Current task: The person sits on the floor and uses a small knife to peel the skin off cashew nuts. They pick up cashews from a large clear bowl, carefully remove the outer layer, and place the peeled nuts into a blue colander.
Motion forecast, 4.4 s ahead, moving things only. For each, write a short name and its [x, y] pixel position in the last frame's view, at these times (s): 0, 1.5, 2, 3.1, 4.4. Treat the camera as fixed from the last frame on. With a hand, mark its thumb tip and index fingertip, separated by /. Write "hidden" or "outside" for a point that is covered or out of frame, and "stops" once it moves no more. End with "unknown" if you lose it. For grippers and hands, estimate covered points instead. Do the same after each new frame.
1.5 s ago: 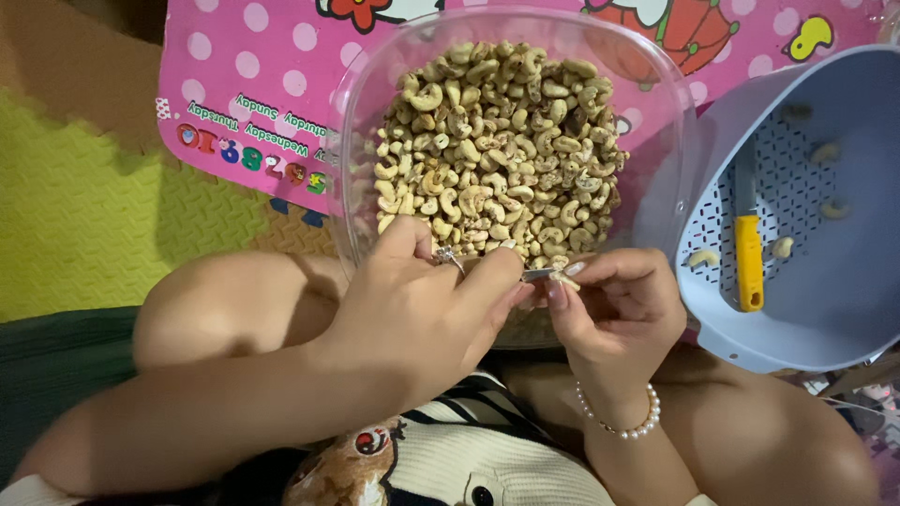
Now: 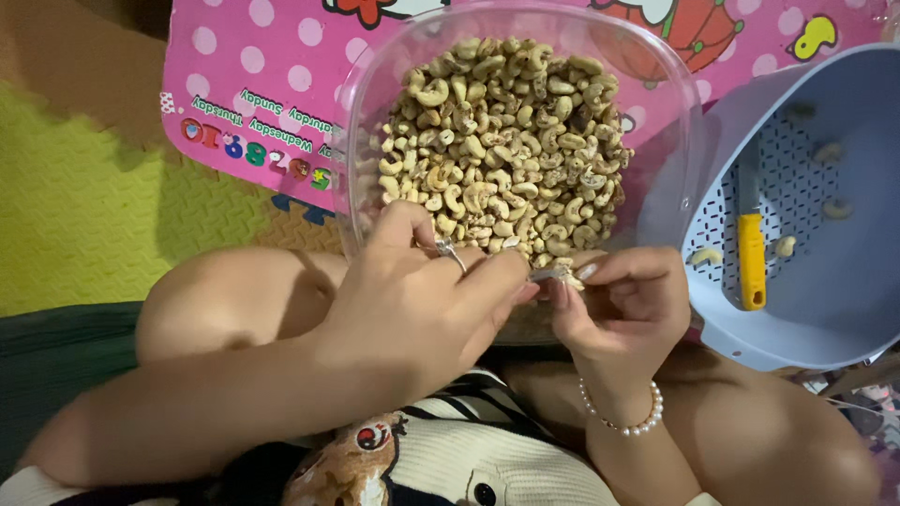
small black-handled knife: [537, 275] [530, 272] [527, 263] [526, 254] [517, 260]
cashew nut: [570, 280] [550, 280] [546, 277] [552, 276] [531, 273]
left hand: [511, 275]/[497, 287] [511, 278]/[487, 290] [512, 264]/[485, 285] [517, 263]/[490, 273] [503, 260]/[473, 267]
right hand: [554, 275]/[597, 278] [531, 282]/[573, 280] [532, 281]/[569, 277] [538, 282]/[579, 283] [528, 291]/[558, 279]

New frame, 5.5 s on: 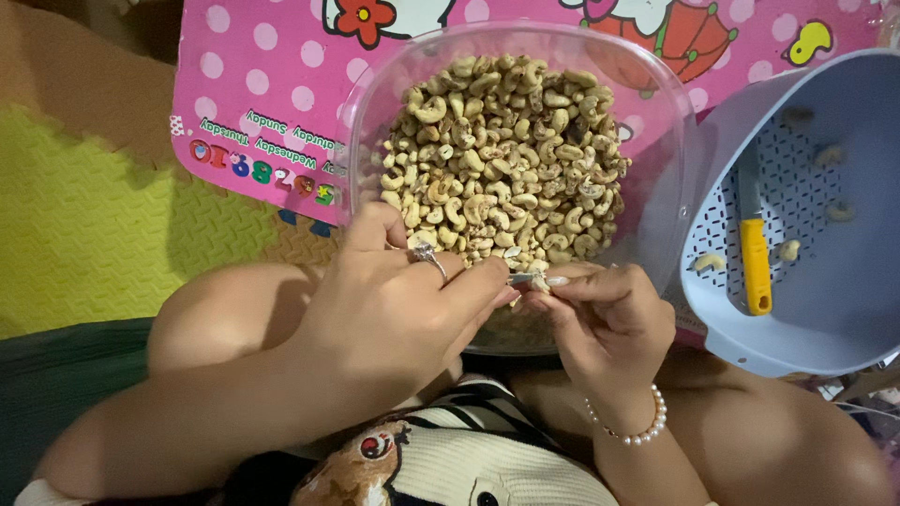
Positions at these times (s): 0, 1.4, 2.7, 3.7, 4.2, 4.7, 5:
small black-handled knife: [516, 278] [516, 273] [537, 279] [510, 274] [505, 285] [510, 275] [509, 270]
cashew nut: [540, 281] [540, 274] [567, 284] [540, 284] [531, 289] [545, 279] [544, 279]
left hand: [504, 279]/[470, 299] [512, 274]/[470, 290] [500, 258]/[533, 261] [476, 278]/[507, 262] [488, 289]/[498, 281] [494, 280]/[507, 257] [485, 277]/[505, 256]
right hand: [534, 295]/[564, 291] [543, 291]/[570, 283] [541, 302]/[575, 261] [513, 307]/[548, 270] [512, 299]/[533, 279] [522, 296]/[552, 267] [524, 295]/[549, 267]

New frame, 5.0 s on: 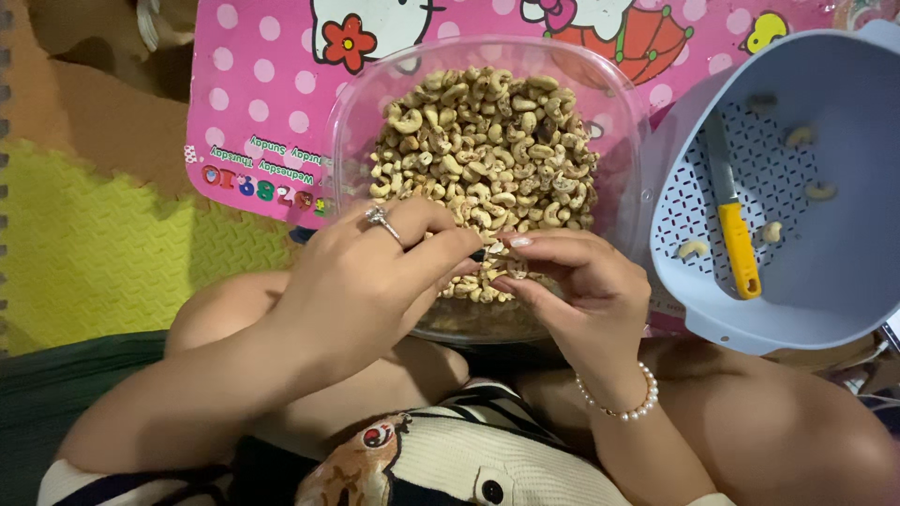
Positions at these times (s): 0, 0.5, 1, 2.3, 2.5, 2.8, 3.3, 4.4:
small black-handled knife: [478, 256] [469, 262] [473, 265] [488, 262] [489, 260] [486, 255] [482, 264] [494, 270]
left hand: [457, 263]/[473, 242] [461, 272]/[462, 251] [470, 276]/[470, 255] [478, 266]/[482, 252] [483, 264]/[483, 252] [483, 258]/[480, 247] [478, 270]/[481, 254] [478, 281]/[492, 261]
right hand: [499, 281]/[518, 252] [491, 285]/[508, 259] [493, 279]/[512, 255] [505, 267]/[529, 247] [505, 266]/[532, 241] [505, 264]/[531, 239] [500, 269]/[525, 245] [502, 276]/[534, 245]

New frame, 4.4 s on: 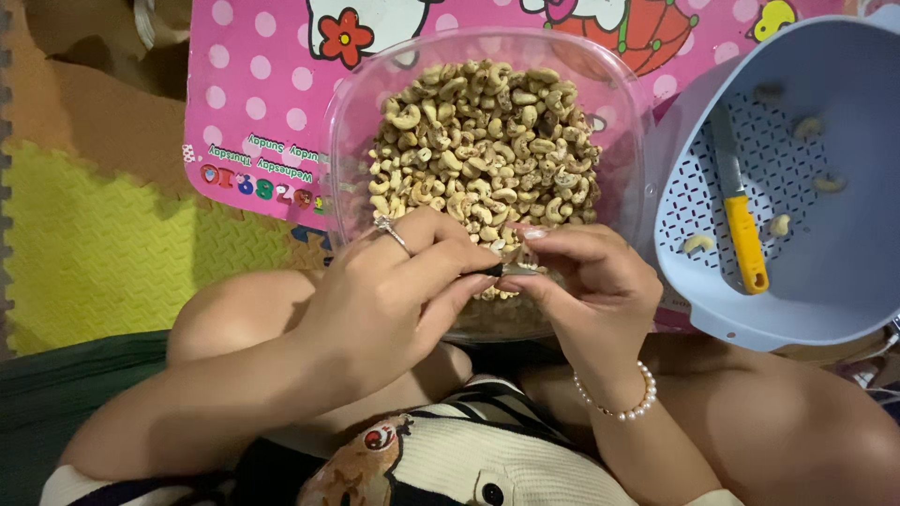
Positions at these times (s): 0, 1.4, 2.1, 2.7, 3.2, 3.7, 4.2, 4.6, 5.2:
left hand: [478, 280]/[491, 260] [478, 273]/[489, 253] [470, 261]/[485, 245] [478, 270]/[487, 255] [479, 263]/[488, 251] [477, 266]/[489, 252] [486, 256]/[486, 247] [482, 265]/[489, 251] [481, 268]/[486, 256]

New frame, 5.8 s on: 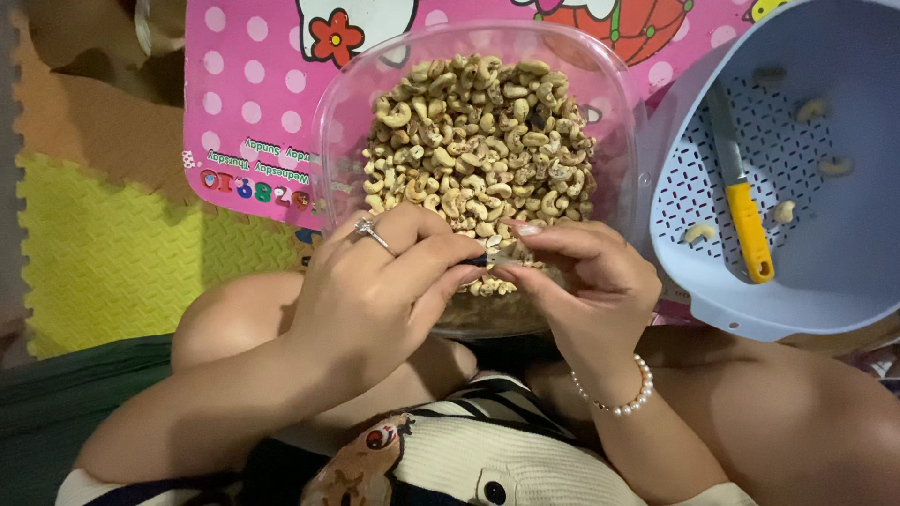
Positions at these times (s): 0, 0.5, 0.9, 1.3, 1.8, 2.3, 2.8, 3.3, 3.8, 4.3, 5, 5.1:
small black-handled knife: [480, 260] [481, 254] [483, 252] [478, 255] [475, 258] [481, 267] [487, 257] [490, 263] [491, 257] [494, 251] [472, 263] [467, 276]
cashew nut: [517, 252] [522, 254] [524, 254] [522, 258] [526, 258] [526, 259] [531, 253] [531, 254] [527, 257] [538, 250] [523, 241] [513, 256]
left hand: [470, 267]/[475, 251] [472, 256]/[476, 246] [472, 255]/[474, 243] [470, 257]/[469, 247] [472, 266]/[475, 248] [471, 271]/[480, 256] [477, 259]/[482, 247] [481, 268]/[490, 253] [484, 259]/[487, 248] [491, 258]/[491, 242] [522, 269]/[508, 237] [519, 268]/[508, 252]
right hand: [501, 266]/[529, 239] [498, 257]/[528, 236] [498, 272]/[532, 239] [505, 275]/[526, 248] [505, 282]/[533, 242] [502, 282]/[534, 243] [504, 277]/[541, 237] [501, 278]/[549, 238] [492, 281]/[537, 240] [505, 272]/[562, 240] [524, 244]/[546, 233] [526, 260]/[538, 254]

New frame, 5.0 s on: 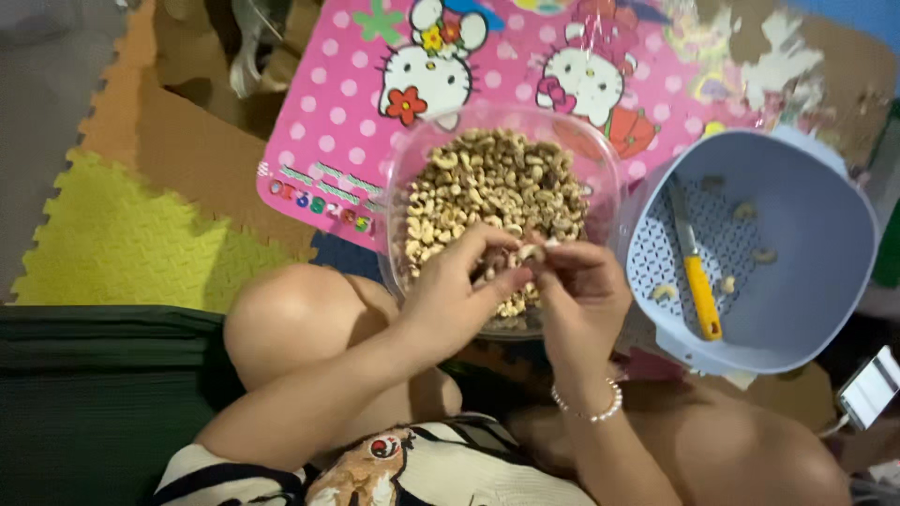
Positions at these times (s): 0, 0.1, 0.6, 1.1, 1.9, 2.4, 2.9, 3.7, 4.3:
small black-handled knife: [485, 270] [478, 282] [473, 327] [428, 254] [436, 249] [491, 268] stops
cashew nut: [530, 253] [520, 267] [524, 324] [487, 258] [510, 252] [522, 256] stops
left hand: [531, 276]/[518, 248] [527, 276]/[516, 262] [518, 328]/[515, 325] [488, 263]/[483, 249] [443, 255]/[447, 240] [491, 281]/[485, 258] [490, 282]/[484, 257] [490, 279]/[479, 267] [484, 280]/[474, 275]
right hand: [529, 258]/[550, 247] [529, 273]/[541, 267] [524, 344]/[530, 331] [485, 268]/[488, 255] [522, 261]/[516, 247] [538, 264]/[530, 265] [534, 263]/[524, 265] [532, 261]/[532, 270] [529, 261]/[533, 272]

